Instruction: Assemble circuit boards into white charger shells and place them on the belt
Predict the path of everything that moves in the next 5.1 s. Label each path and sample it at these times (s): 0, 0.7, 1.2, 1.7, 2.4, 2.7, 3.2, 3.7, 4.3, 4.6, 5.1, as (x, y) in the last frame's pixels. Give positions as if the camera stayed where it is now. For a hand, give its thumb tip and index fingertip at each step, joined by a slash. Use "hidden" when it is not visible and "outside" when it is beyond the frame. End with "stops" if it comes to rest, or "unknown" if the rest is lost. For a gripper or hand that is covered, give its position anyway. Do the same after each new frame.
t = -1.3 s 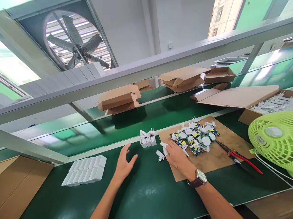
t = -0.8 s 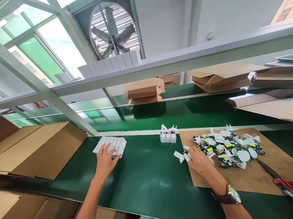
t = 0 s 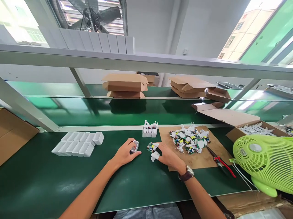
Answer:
white charger shell: (134, 147) (136, 146) (137, 145) (137, 147) (138, 147) (138, 147) (137, 147) (138, 147) (139, 149) stops
circuit board with white plug cap: (152, 150) (149, 149) (146, 143) (143, 146) (143, 146) (143, 146) (143, 146) (143, 146) (140, 147) stops
left hand: (138, 151)/(135, 149) (136, 152)/(135, 138) (137, 150)/(135, 137) (137, 151)/(138, 139) (138, 151)/(139, 139) (138, 151)/(139, 139) (139, 151)/(139, 138) (139, 151)/(140, 139) (138, 152)/(140, 140) (137, 149)/(137, 138) (139, 152)/(134, 136)
right hand: (157, 152)/(153, 147) (155, 151)/(149, 142) (152, 148)/(149, 139) (151, 152)/(144, 144) (150, 151)/(145, 143) (150, 151)/(145, 143) (150, 151)/(144, 143) (149, 152)/(144, 143) (149, 150)/(144, 144) (147, 153)/(141, 147) (146, 153)/(142, 151)

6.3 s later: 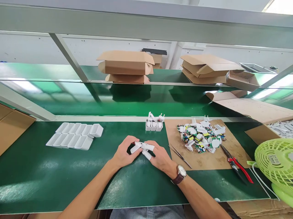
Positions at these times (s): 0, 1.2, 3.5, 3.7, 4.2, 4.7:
white charger shell: (142, 147) (142, 146) (147, 144) (147, 144) (148, 146) (133, 142)
circuit board with white plug cap: (140, 146) (144, 137) (146, 141) (146, 141) (145, 146) (142, 143)
metal tweezers: (181, 156) (181, 156) (181, 156) (179, 154) (176, 145) (167, 141)
left hand: (139, 148)/(138, 141) (143, 154)/(135, 133) unknown
right hand: (146, 151)/(143, 146) (146, 146)/(146, 141) (180, 149)/(179, 148) (182, 157)/(183, 159) (174, 145)/(170, 143) (163, 141)/(160, 142)

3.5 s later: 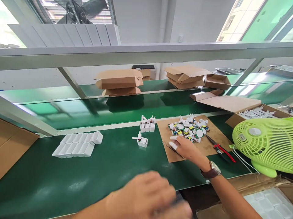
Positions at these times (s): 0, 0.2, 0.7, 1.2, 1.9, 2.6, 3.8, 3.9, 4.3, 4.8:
white charger shell: (143, 142) (143, 142) (144, 145) (130, 143) (137, 144) (138, 145) (138, 144) (138, 145) (137, 145) (138, 148)
circuit board with white plug cap: (141, 139) (141, 139) (141, 145) (138, 142) (136, 138) (136, 138) (137, 138) (136, 138) (136, 138) (139, 139)
metal tweezers: (173, 149) (171, 149) (166, 139) (158, 136) (155, 137) (152, 141) (154, 139) (158, 137) (173, 143) (172, 146)
right hand: (171, 142)/(170, 142) (175, 150)/(175, 152) (165, 140)/(161, 138) (155, 137)/(153, 138) (150, 139)/(148, 140) (145, 141)/(141, 142) (149, 139)/(146, 139) (153, 137)/(151, 136) (171, 148)/(168, 142) (142, 146)/(139, 142)

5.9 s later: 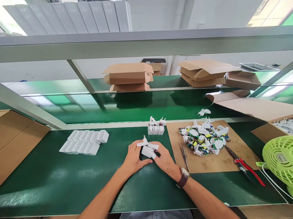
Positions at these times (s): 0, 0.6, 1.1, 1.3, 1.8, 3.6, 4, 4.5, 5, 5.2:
white charger shell: (147, 151) (148, 151) (148, 151) (146, 151) (138, 130) (146, 130) stops
circuit board with white plug cap: (145, 145) (145, 143) (146, 143) (147, 142) (136, 127) (146, 125) stops
white charger shell: (103, 136) (103, 136) (103, 136) (103, 136) (103, 136) (137, 146) (135, 144) (135, 144) stops
circuit board with white plug cap: (204, 112) (204, 112) (204, 112) (204, 112) (204, 112) (173, 110) (150, 150) (147, 151) (149, 150) (150, 147)
left hand: (149, 158)/(145, 141) (148, 156)/(142, 141) (148, 156)/(143, 141) (148, 155)/(142, 140) (141, 134)/(135, 125) (141, 151)/(137, 151) (139, 148)/(135, 150) (139, 149)/(136, 149) (141, 152)/(137, 137) (141, 152)/(136, 134)
right hand: (150, 150)/(147, 145) (150, 147)/(146, 148) (150, 147)/(146, 148) (151, 146)/(148, 145) (163, 137)/(164, 129) (173, 106)/(174, 107) (161, 138)/(157, 140) (159, 153)/(147, 148) (157, 152)/(149, 144) (156, 150)/(150, 141)

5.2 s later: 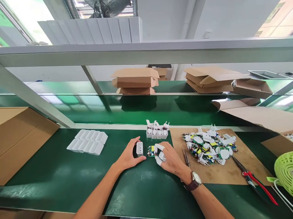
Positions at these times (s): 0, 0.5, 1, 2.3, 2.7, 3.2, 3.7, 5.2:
white charger shell: (140, 148) (142, 149) (143, 150) (144, 150) (149, 155) (147, 153) (149, 152) (150, 155)
circuit board with white plug cap: (153, 151) (152, 150) (149, 150) (150, 150) (152, 155) (144, 153) (149, 148) (149, 146)
left hand: (143, 155)/(140, 137) (144, 152)/(144, 141) (145, 153)/(145, 142) (146, 154)/(146, 142) (148, 159)/(147, 142) (147, 158)/(144, 140) (147, 159)/(140, 138) (149, 160)/(144, 143)
right hand: (159, 155)/(153, 145) (157, 156)/(154, 147) (158, 158)/(151, 148) (157, 157)/(151, 150) (153, 159)/(151, 149) (154, 157)/(147, 152) (156, 157)/(148, 154) (153, 151)/(148, 150)

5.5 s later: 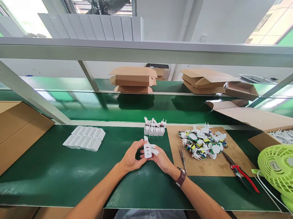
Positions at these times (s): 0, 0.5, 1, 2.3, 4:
white charger shell: (147, 151) (148, 150) (148, 151) (136, 134) (131, 115)
circuit board with white plug cap: (146, 142) (147, 142) (147, 142) (136, 130) (131, 110)
left hand: (146, 155)/(143, 140) (146, 154)/(143, 139) (146, 155)/(144, 140) (139, 138)/(135, 129) (89, 147)/(90, 148)
right hand: (149, 149)/(145, 147) (149, 149)/(145, 147) (149, 149)/(145, 148) (158, 142)/(157, 136) (196, 151)/(191, 148)

